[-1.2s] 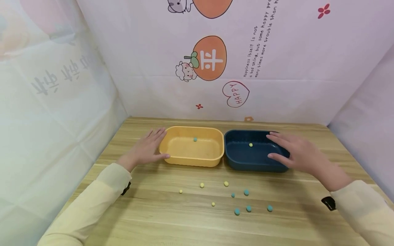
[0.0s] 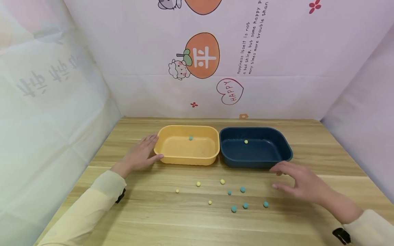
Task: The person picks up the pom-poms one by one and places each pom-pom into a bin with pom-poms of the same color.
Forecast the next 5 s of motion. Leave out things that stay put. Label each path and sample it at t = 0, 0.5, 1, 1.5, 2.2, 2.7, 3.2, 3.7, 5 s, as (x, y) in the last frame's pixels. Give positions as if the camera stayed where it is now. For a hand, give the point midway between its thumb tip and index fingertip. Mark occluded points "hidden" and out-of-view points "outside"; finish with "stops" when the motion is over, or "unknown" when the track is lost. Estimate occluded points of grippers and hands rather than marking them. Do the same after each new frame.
teal pom-pom: (266, 204) (266, 204) (266, 204) (266, 204) (266, 204) (267, 201) (263, 189) (252, 173) (213, 138)
right hand: (275, 180) (270, 194) (269, 203) (268, 204) (269, 205) (270, 204) (267, 192) (256, 176) (216, 140)

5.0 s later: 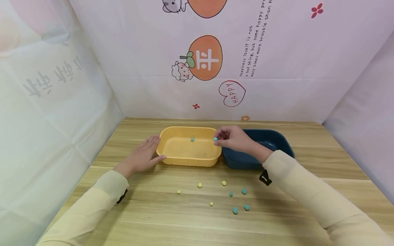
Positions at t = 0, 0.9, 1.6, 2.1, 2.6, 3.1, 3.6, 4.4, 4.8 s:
teal pom-pom: (215, 139) (200, 133) (201, 135) hidden hidden hidden hidden hidden hidden
right hand: (218, 142) (204, 135) (204, 136) (205, 135) (208, 133) (216, 136) (230, 150) (246, 178) (246, 188)

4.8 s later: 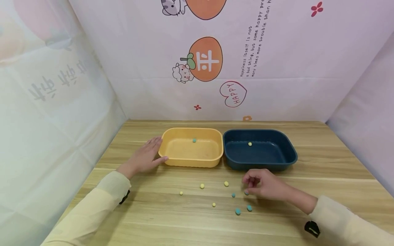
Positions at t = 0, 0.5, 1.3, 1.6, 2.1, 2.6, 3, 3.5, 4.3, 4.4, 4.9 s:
teal pom-pom: (247, 193) (247, 193) (247, 191) (247, 191) (244, 183) (227, 163) (214, 150) (202, 138) (191, 137) (191, 137) (183, 153)
right hand: (248, 188) (248, 194) (249, 195) (249, 194) (246, 184) (229, 165) (215, 152) (204, 139) (193, 137) stops

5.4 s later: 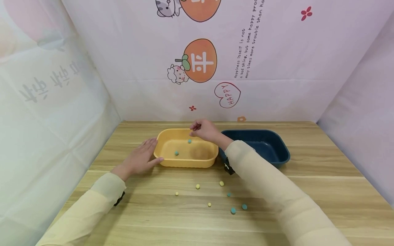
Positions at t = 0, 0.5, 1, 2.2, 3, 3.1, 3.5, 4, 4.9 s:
teal pom-pom: (244, 206) (244, 206) (244, 206) (244, 206) (244, 206) (244, 206) (244, 206) (244, 200) (231, 167)
right hand: (194, 133) (203, 138) (218, 157) (245, 203) (246, 209) (246, 209) (246, 209) (247, 203) (234, 169)

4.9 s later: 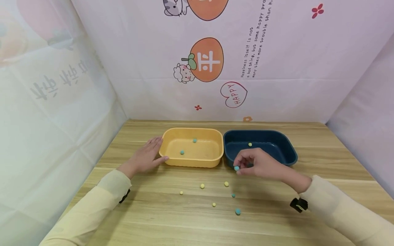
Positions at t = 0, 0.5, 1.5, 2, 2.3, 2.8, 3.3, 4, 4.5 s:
teal pom-pom: (236, 168) (217, 148) (198, 133) (194, 133) (195, 132) (194, 143) stops
right hand: (240, 170) (220, 150) (201, 134) (197, 134) (197, 134) (198, 132) (202, 132) (217, 149) (230, 170)

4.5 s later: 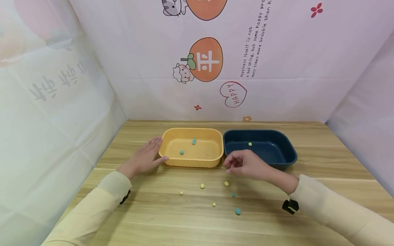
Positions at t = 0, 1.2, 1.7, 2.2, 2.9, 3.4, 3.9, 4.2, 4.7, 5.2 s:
small teal pom-pom: (234, 195) (234, 195) (234, 195) (234, 195) (233, 189) (222, 170) (205, 150) (197, 143) (192, 141) (191, 144)
right hand: (229, 169) (237, 196) (237, 197) (237, 197) (235, 192) (225, 171) (208, 151) (200, 144) (195, 142) (194, 145)

